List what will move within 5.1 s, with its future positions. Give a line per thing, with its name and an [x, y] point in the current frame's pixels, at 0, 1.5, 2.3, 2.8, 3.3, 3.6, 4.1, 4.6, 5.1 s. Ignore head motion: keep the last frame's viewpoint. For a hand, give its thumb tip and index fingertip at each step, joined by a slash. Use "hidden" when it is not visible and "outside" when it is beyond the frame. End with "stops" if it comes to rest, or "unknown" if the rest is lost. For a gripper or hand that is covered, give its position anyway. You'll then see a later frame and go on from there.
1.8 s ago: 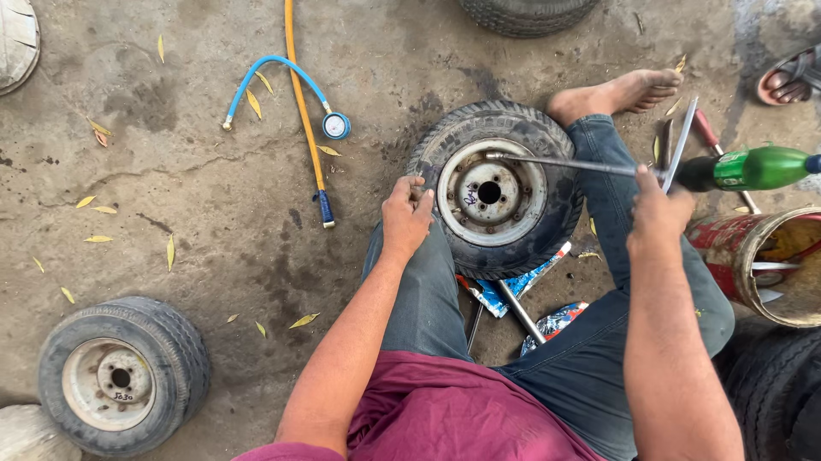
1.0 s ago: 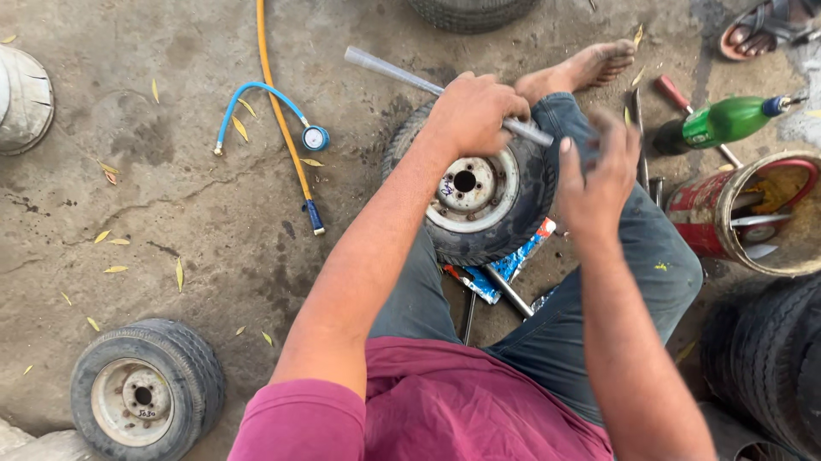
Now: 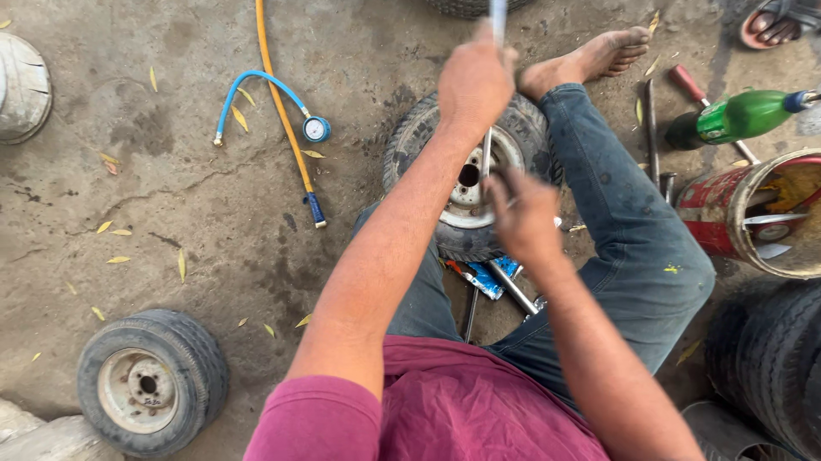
metal T-handle socket wrench: [490, 113] [501, 136] [491, 112] [521, 91] [511, 111] [499, 116] [497, 107] [480, 101] [507, 81]
left hand: [511, 51]/[486, 30] [546, 53]/outside [522, 117]/[547, 94] [526, 90]/[540, 32] [533, 61]/[517, 4] [555, 119]/[555, 91] [544, 138]/[560, 118] [526, 120]/[538, 101] [516, 79]/[523, 46]
right hand: [488, 183]/[494, 179] [510, 173]/[534, 190] [546, 153]/[561, 135] [510, 162]/[521, 160] [481, 183]/[501, 191] [568, 138]/[589, 143] [579, 132]/[598, 126] [563, 142]/[583, 132] [482, 201]/[494, 205]

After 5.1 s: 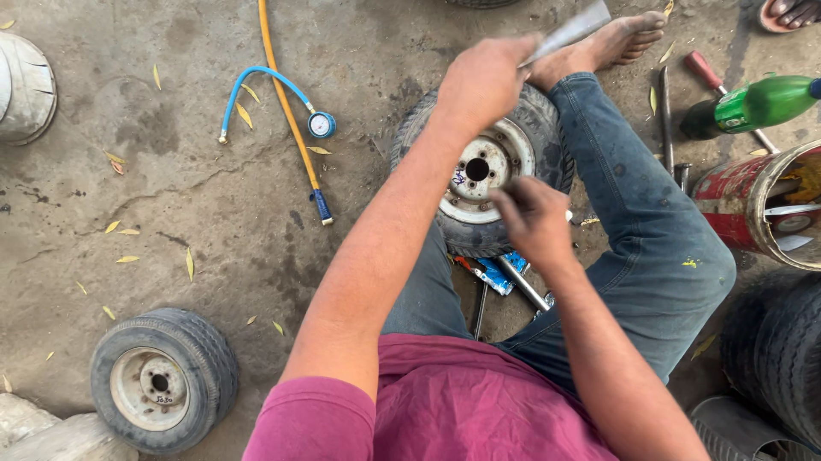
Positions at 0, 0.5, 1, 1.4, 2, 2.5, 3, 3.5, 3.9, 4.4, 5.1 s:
metal T-handle socket wrench: [516, 72] [466, 88] [455, 82] [456, 97] [462, 92] [482, 102] [388, 169] [394, 163] [464, 147] [493, 140] [542, 115]
left hand: [525, 69]/[533, 35] [485, 59]/[401, 23] [501, 85]/[505, 85] [461, 76]/[475, 52] [451, 74]/[469, 76] [487, 129]/[492, 116] [395, 137]/[402, 140] [400, 127]/[405, 132] [474, 106]/[478, 112] [499, 99]/[505, 102] [549, 132]/[549, 121]
right hand: [491, 195]/[504, 199] [523, 210]/[529, 214] [517, 215]/[524, 215] [513, 214]/[521, 215] [508, 214]/[516, 216] [506, 216]/[515, 218] [504, 216]/[513, 217] [506, 220]/[515, 220] [505, 222]/[516, 222] [496, 232]/[504, 231] [584, 191]/[584, 189]

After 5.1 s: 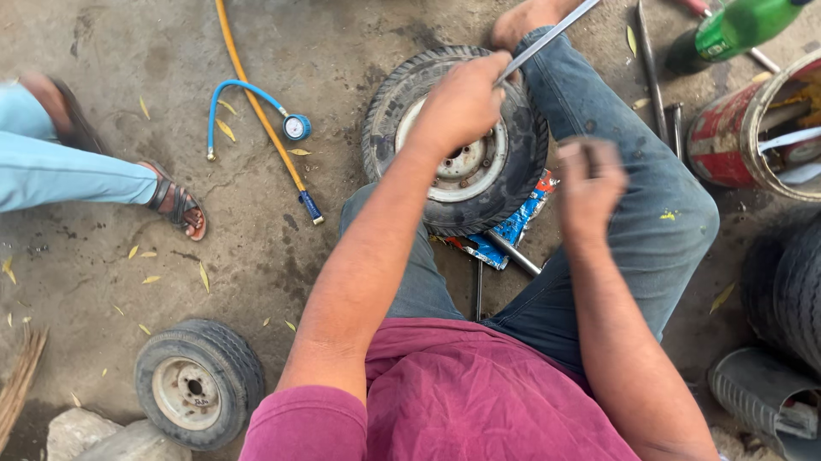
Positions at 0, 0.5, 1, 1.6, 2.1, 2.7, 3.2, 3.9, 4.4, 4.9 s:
metal T-handle socket wrench: [503, 77] [513, 99] [513, 71] [530, 74] [518, 73] [528, 61] [518, 65] [544, 62] [548, 143] [564, 128]
left hand: [513, 93]/[513, 82] [553, 41]/outside [550, 42]/outside [556, 37]/outside [555, 27]/outside [556, 38]/outside [538, 27]/outside [563, 48]/[537, 13] [529, 127]/[543, 106] [561, 132]/[559, 123]
right hand: [564, 150]/[565, 148] [465, 233]/[498, 171] [480, 193]/[501, 196] [501, 171]/[514, 168] [502, 158]/[528, 169] [521, 148]/[529, 150] [498, 177]/[526, 195] [549, 146]/[564, 134] [556, 139]/[567, 84] [563, 113]/[565, 81]

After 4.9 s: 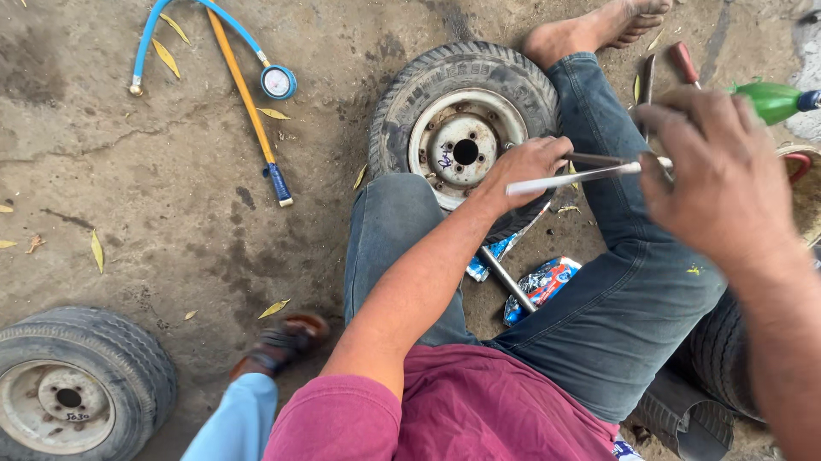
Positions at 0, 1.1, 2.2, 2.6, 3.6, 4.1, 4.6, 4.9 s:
metal T-handle socket wrench: [593, 166] [598, 154] [579, 197] [556, 202] [538, 164] [519, 186] [525, 197] [558, 155]
left hand: [566, 162]/[564, 153] [494, 142]/[512, 122] [551, 197]/[537, 186] [534, 199]/[535, 189] [427, 128]/[431, 130] [517, 212]/[517, 173] [438, 105]/[433, 110] [577, 147]/[597, 88]
right hand: [633, 165]/[645, 135] [593, 151]/[605, 151] [605, 215]/[612, 159] [553, 220]/[583, 206] [627, 139]/[641, 141] [460, 248]/[452, 229] [604, 213]/[605, 215] [461, 247]/[460, 236]

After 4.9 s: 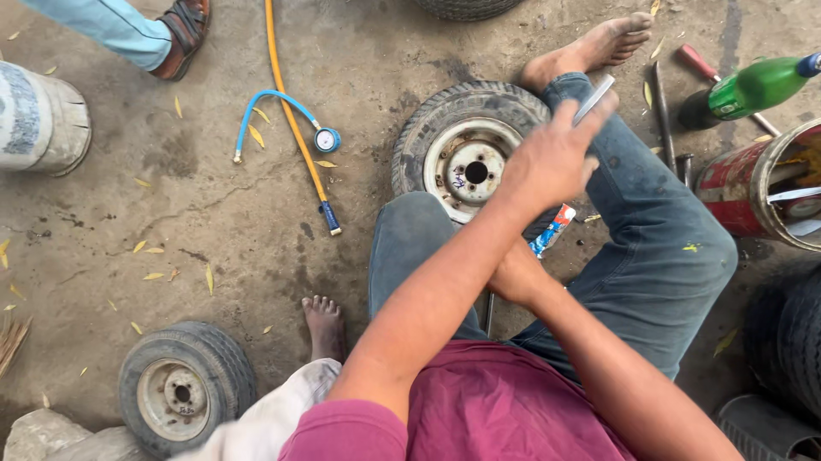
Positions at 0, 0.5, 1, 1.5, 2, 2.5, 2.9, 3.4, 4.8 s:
metal T-handle socket wrench: [554, 160] [528, 180] [548, 204] [521, 200] [567, 181] [553, 184] [549, 169] [542, 165] [518, 174]
left hand: [576, 151]/[579, 96] [480, 240]/[476, 205] [614, 144]/[615, 107] [469, 240]/[454, 224] [683, 99]/[670, 88] [482, 241]/[470, 214] [503, 43]/[489, 57] [578, 37]/[566, 32] [425, 127]/[421, 119]
right hand: [474, 254]/[475, 246] [579, 103]/[594, 85] [460, 270]/[458, 256] [580, 133]/[593, 135] [449, 252]/[450, 253] [631, 128]/[636, 135] [602, 213]/[631, 241] [523, 242]/[528, 262] [612, 143]/[619, 166]

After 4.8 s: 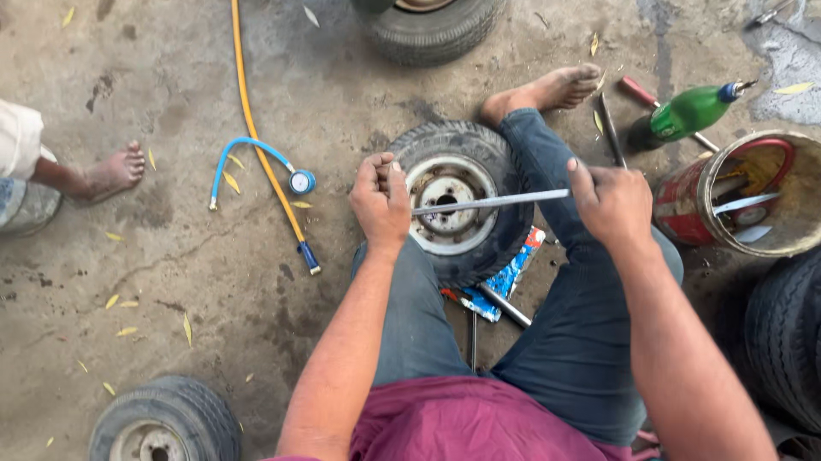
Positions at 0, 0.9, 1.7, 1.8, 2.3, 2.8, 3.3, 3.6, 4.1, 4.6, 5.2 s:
metal T-handle socket wrench: [488, 204] [517, 150] [481, 144] [492, 144] [466, 125] [469, 129] [444, 175] [463, 153] [483, 135] [495, 161] [495, 129]
left hand: [395, 166]/[391, 158] [407, 214]/[403, 206] [421, 218]/[418, 214] [429, 217]/[427, 211] [467, 124]/[463, 95] [487, 113]/[437, 91] [508, 116]/[474, 80] [467, 99]/[440, 82] [515, 105]/[490, 82] [494, 129]/[484, 77] [472, 172]/[492, 112]
right hand: [571, 169]/[580, 189] [515, 158]/[542, 150] [472, 157]/[488, 146] [470, 164]/[481, 152] [524, 172]/[514, 171] [492, 259]/[498, 253] [491, 263]/[496, 256] [491, 265]/[496, 258] [489, 263]/[494, 256] [489, 266]/[494, 260] [547, 101]/[552, 93]

